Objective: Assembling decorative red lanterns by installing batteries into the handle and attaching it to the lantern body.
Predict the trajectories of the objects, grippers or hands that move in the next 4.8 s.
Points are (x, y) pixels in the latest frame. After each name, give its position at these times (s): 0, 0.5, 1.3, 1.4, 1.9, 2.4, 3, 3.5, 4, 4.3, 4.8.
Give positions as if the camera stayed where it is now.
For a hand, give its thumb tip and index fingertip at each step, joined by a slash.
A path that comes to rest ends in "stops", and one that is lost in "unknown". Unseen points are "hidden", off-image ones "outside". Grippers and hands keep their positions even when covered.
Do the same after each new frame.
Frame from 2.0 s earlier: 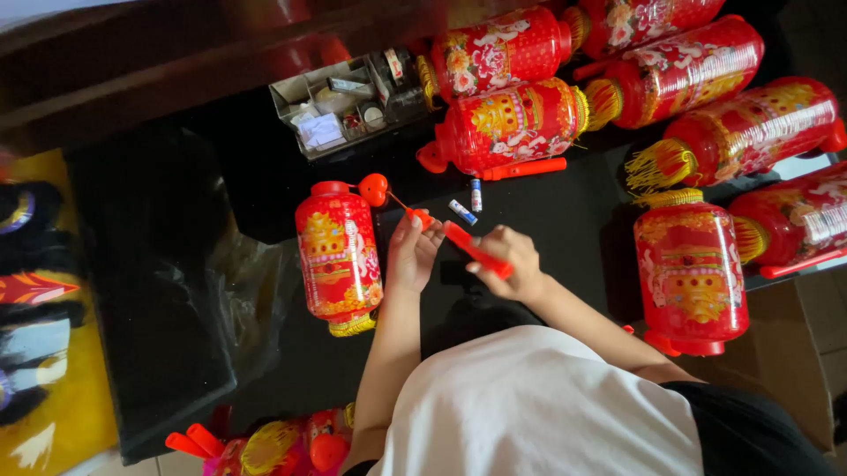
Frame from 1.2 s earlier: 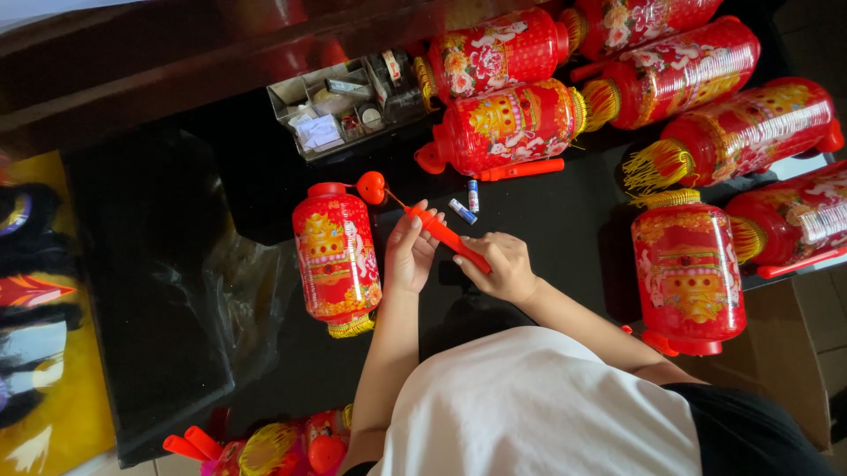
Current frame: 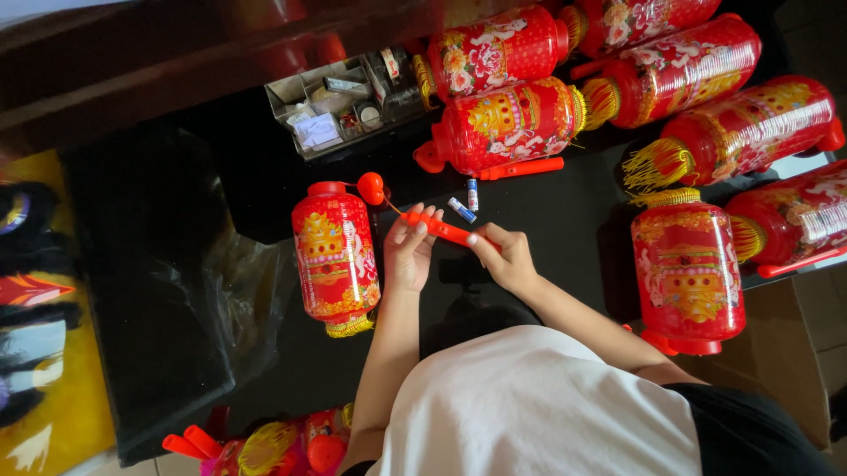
right hand: (470, 237)/(474, 251) (457, 248)/(466, 233) (462, 243)/(476, 235) (458, 245)/(472, 236) (468, 243)/(474, 246) (474, 240)/(474, 251) (465, 251)/(478, 238) (465, 253)/(477, 238) (467, 257)/(475, 238) (478, 240)/(476, 249) (471, 245)/(472, 242)

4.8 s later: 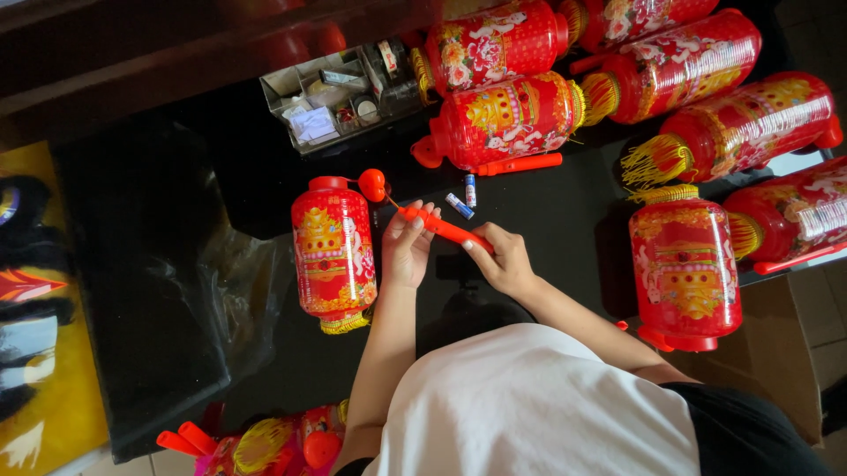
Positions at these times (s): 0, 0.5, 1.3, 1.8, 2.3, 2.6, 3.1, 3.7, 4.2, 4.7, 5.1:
red lantern with yellow tassel: (333, 253) (333, 253) (333, 253) (351, 245) (497, 280) (763, 388) (740, 382) hidden hidden hidden hidden
red lantern with yellow tassel: (684, 270) (684, 270) (684, 270) (684, 270) (684, 270) (684, 270) (684, 270) (702, 291) (732, 278) (704, 284) (611, 286)
red plastic handle tube: (459, 235) (456, 237) (472, 243) (458, 262) (595, 273) (679, 339) (772, 412) hidden hidden hidden hidden
left hand: (420, 220)/(415, 202) (425, 221)/(419, 202) (455, 241)/(440, 220) (392, 302)/(311, 258) (536, 401)/(487, 309) outside/(747, 349) (712, 378)/(695, 328) (761, 311)/(658, 246) (687, 279)/(602, 220) (716, 308)/(627, 236) (608, 343)/(577, 257)
right hand: (468, 241)/(470, 238) (466, 242)/(467, 249) (480, 230)/(477, 252) (465, 282)/(459, 272) (576, 301)/(562, 279) (701, 372)/(732, 354) (757, 396)/(760, 382) (716, 309)/(697, 295) (768, 327)/(747, 295) (745, 347)/(763, 312) (678, 352)/(718, 301)

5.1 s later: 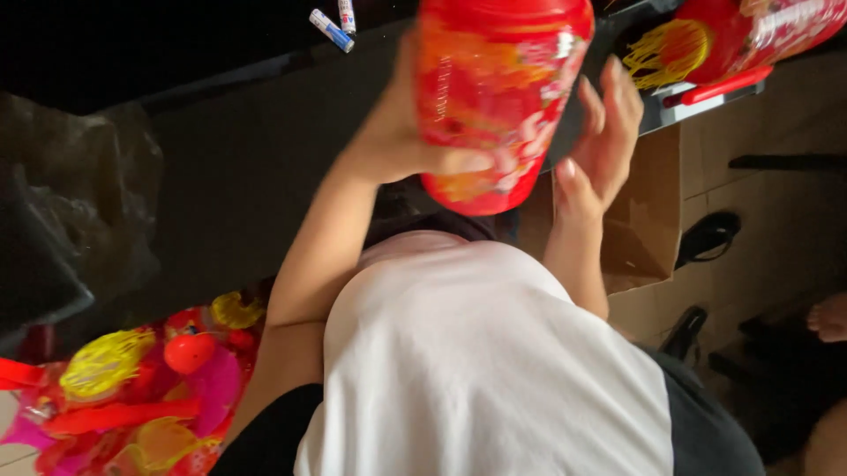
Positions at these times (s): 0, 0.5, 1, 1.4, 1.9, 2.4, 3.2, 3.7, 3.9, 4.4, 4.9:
red lantern with yellow tassel: (498, 95) (233, 12) (199, 28) (171, 28) (149, 66) (185, 72) (142, 62) (120, 84) outside stops
red plastic handle tube: hidden hidden hidden (357, 125) (432, 82) (412, 16) (369, 46) (358, 77) (357, 75) (362, 78) (335, 40)
left hand: (489, 162)/(453, 44) (265, 91)/outside (294, 127)/(69, 21) (251, 145)/(138, 28) (218, 128)/(174, 74) (199, 138)/(221, 96) (169, 119)/(176, 81) (182, 127)/(58, 111) (324, 129)/(250, 37) (322, 23)/outside (309, 35)/(303, 4)
right hand: (565, 166)/(614, 91) (393, 218)/(403, 66) (307, 117)/(224, 20) outside (438, 82)/(381, 30) (411, 15)/outside (385, 24)/(357, 68) (353, 34)/(328, 59) (350, 36)/(326, 62) (350, 37)/(334, 63) (333, 39)/(333, 60)

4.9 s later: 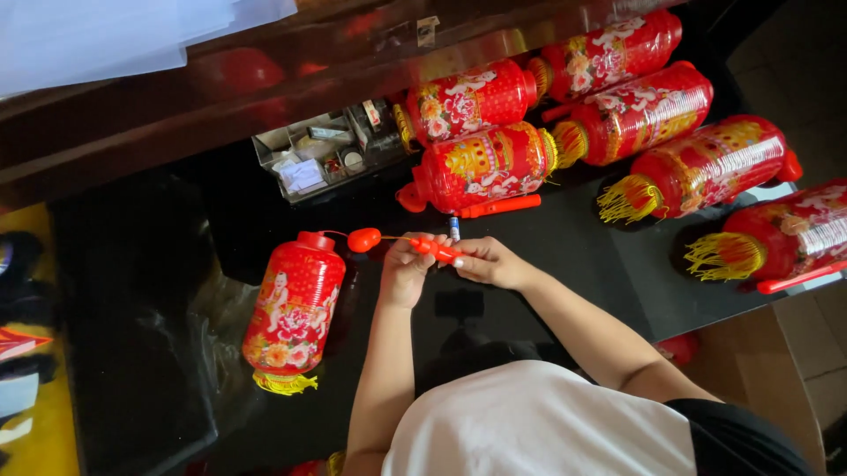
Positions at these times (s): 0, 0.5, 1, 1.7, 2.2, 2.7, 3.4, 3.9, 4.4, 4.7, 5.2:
red plastic handle tube: (453, 257) (453, 259) (453, 247) (445, 238) (388, 246) (396, 263) (402, 273) (414, 284) (414, 283) (416, 281) (396, 263)
blue and white AA battery: (448, 251) (448, 251) (448, 251) (448, 251) hidden hidden (433, 254) (442, 245) (441, 244) (437, 248) (386, 252)
left hand: (435, 254)/(432, 235) (431, 256)/(424, 238) (409, 246)/(401, 231) (388, 232)/(396, 238) (372, 230)/(365, 237) (393, 240)/(384, 243) (409, 250)/(394, 253) (435, 278)/(406, 267) (436, 277)/(408, 264) (438, 277)/(409, 262) (400, 270)/(373, 263)
right hand: (452, 259)/(451, 270) (446, 264)/(452, 247) (453, 256)/(461, 241) (455, 252)/(455, 235) (402, 277)/(412, 234) (431, 256)/(433, 247) (431, 267)/(436, 257) (445, 246)/(448, 230) (447, 243)/(450, 224) (441, 247)/(443, 233) (430, 252)/(429, 235)

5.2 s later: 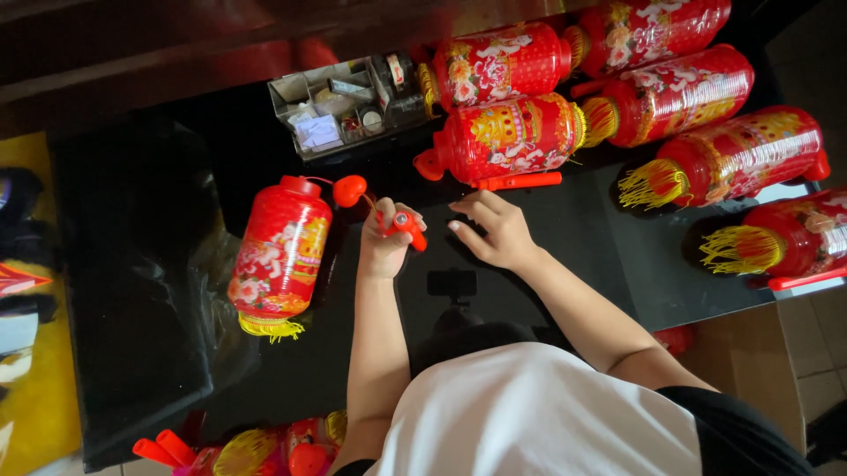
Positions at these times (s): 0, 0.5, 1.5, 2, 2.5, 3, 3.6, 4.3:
red plastic handle tube: (410, 231) (427, 237) (435, 241) (436, 249) (437, 249) (438, 250) (439, 253) (440, 220)
blue and white AA battery: hidden (474, 196) (470, 207) (467, 223) (464, 226) (468, 222) hidden hidden
left hand: (414, 239)/(387, 230) (433, 251)/(400, 234) (448, 244)/(416, 231) (459, 252)/(425, 235) (463, 250)/(429, 234) (464, 256)/(430, 238) (464, 254)/(429, 236) (396, 204)/(391, 210)
right hand: (450, 222)/(450, 205) (469, 225)/(471, 209) (469, 211)/(461, 202) (473, 219)/(474, 204) (471, 224)/(473, 209) (471, 221)/(474, 206) (456, 233)/(452, 224) (449, 236)/(440, 218)

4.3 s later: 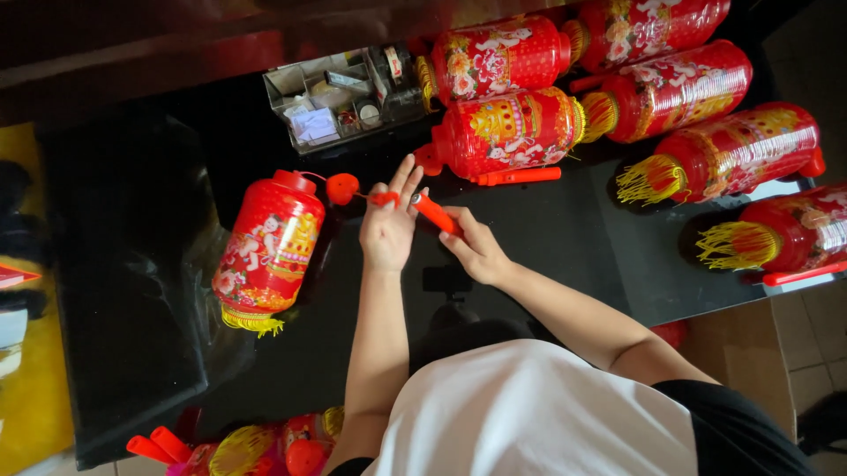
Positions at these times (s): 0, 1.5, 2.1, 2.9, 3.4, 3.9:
left hand: (395, 199)/(390, 204) (426, 197)/(413, 186) (428, 198)/(417, 177) (435, 201)/(424, 175) stops
right hand: (447, 231)/(438, 213) (443, 228)/(446, 207) (448, 220)/(452, 194) (448, 226)/(453, 206) (444, 228)/(453, 197) (444, 226)/(449, 208)

